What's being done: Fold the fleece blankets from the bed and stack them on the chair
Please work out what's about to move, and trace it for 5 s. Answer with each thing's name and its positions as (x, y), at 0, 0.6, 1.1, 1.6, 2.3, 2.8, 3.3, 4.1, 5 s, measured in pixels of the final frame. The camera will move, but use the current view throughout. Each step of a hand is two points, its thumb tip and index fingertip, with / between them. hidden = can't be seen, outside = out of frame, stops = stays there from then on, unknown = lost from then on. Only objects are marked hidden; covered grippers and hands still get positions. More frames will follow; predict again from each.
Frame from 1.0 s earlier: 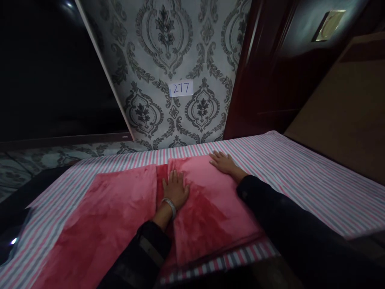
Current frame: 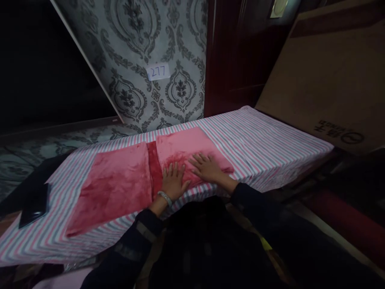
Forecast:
left hand: (188, 181)/(183, 166) (187, 185)/(181, 168) (149, 211)/(148, 191) (147, 209)/(150, 190) (151, 206)/(157, 190) (133, 160)/(132, 153) (110, 162)/(106, 159) (118, 191)/(115, 180) (108, 201)/(102, 194)
right hand: (193, 170)/(189, 160) (223, 165)/(221, 153) (160, 164)/(157, 156) (144, 159)/(144, 150) (149, 157)/(146, 149) (136, 162)/(136, 153) (137, 164)/(137, 155) (137, 185)/(135, 173) (137, 184)/(136, 172)

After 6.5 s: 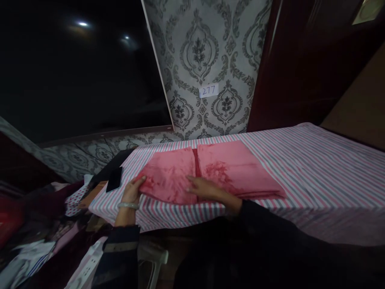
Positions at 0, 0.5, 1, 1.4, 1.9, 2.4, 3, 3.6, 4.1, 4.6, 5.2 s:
pink fleece blanket: (200, 172) (223, 157) (227, 167) (229, 167) (223, 164) (198, 175) (212, 155) (228, 170) (229, 170) (228, 171) (225, 170)
left hand: (148, 175)/(146, 175) (237, 150)/(233, 145) (201, 166)/(198, 161) (208, 171)/(204, 168) (199, 172)/(194, 164) (172, 173)/(169, 172) (178, 145)/(172, 137) (188, 172)/(188, 175) (195, 174)/(190, 175) (193, 176)/(188, 178) (210, 155)/(203, 149)

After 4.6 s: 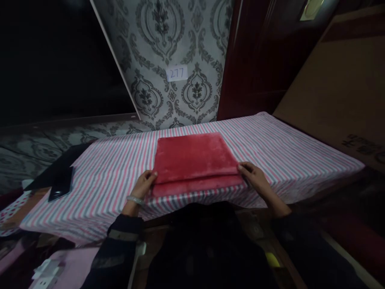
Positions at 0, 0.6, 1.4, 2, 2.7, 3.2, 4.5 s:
left hand: (159, 171)/(155, 174) (180, 147)/(173, 141) (176, 146)/(169, 141) (181, 172)/(174, 159) (200, 190)/(194, 171) (185, 168)/(192, 165) (213, 148)/(215, 144)
right hand: (238, 166)/(238, 168) (198, 144)/(200, 137) (201, 145)/(202, 138) (199, 166)/(201, 154) (199, 182)/(194, 171) (184, 180)/(178, 169) (200, 169)/(197, 160)

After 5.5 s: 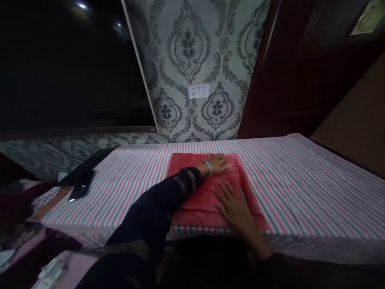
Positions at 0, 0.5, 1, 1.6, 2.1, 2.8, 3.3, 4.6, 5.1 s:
pink fleece blanket: (209, 189) (209, 189) (209, 189) (209, 189) (209, 189) (210, 188) (211, 186) (208, 203) (238, 136)
left hand: (230, 167)/(229, 157) (193, 172)/(198, 164) (186, 164)/(189, 157) (186, 189)/(186, 175) (185, 196)/(183, 182) (178, 217)/(176, 193) (190, 210)/(191, 189) unknown
right hand: (218, 202)/(212, 189) (174, 205)/(169, 190) (177, 208)/(171, 194) (202, 192)/(199, 181) (227, 197)/(227, 183) (262, 206)/(256, 194) (250, 192)/(249, 196) (239, 188)/(230, 179) (251, 190)/(234, 185)

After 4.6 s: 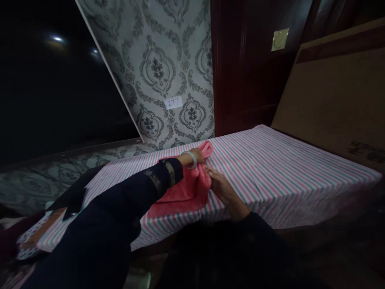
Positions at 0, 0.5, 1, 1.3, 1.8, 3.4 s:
pink fleece blanket: (180, 186) (200, 134) (191, 187) (185, 186) (180, 183) (186, 182)
right hand: (207, 174)/(202, 169) (219, 174)/(209, 174) (221, 177)/(218, 181) (214, 172)/(213, 167) (221, 177)/(220, 182) (204, 158)/(204, 151)

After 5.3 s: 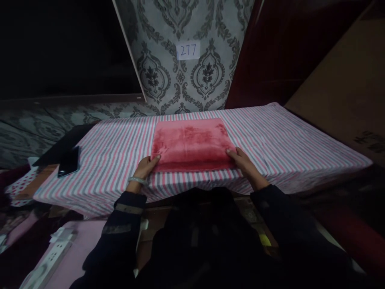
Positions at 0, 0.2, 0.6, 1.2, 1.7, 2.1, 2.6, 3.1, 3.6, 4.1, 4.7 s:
left hand: (162, 156)/(158, 159) (164, 155)/(159, 154) (157, 155)/(151, 153) (186, 157)/(189, 147) (208, 168)/(207, 155) (211, 173)/(212, 157) (213, 172)/(212, 158) (191, 174)/(190, 157) (191, 176)/(190, 157) (179, 171)/(177, 157) (176, 175)/(174, 157)

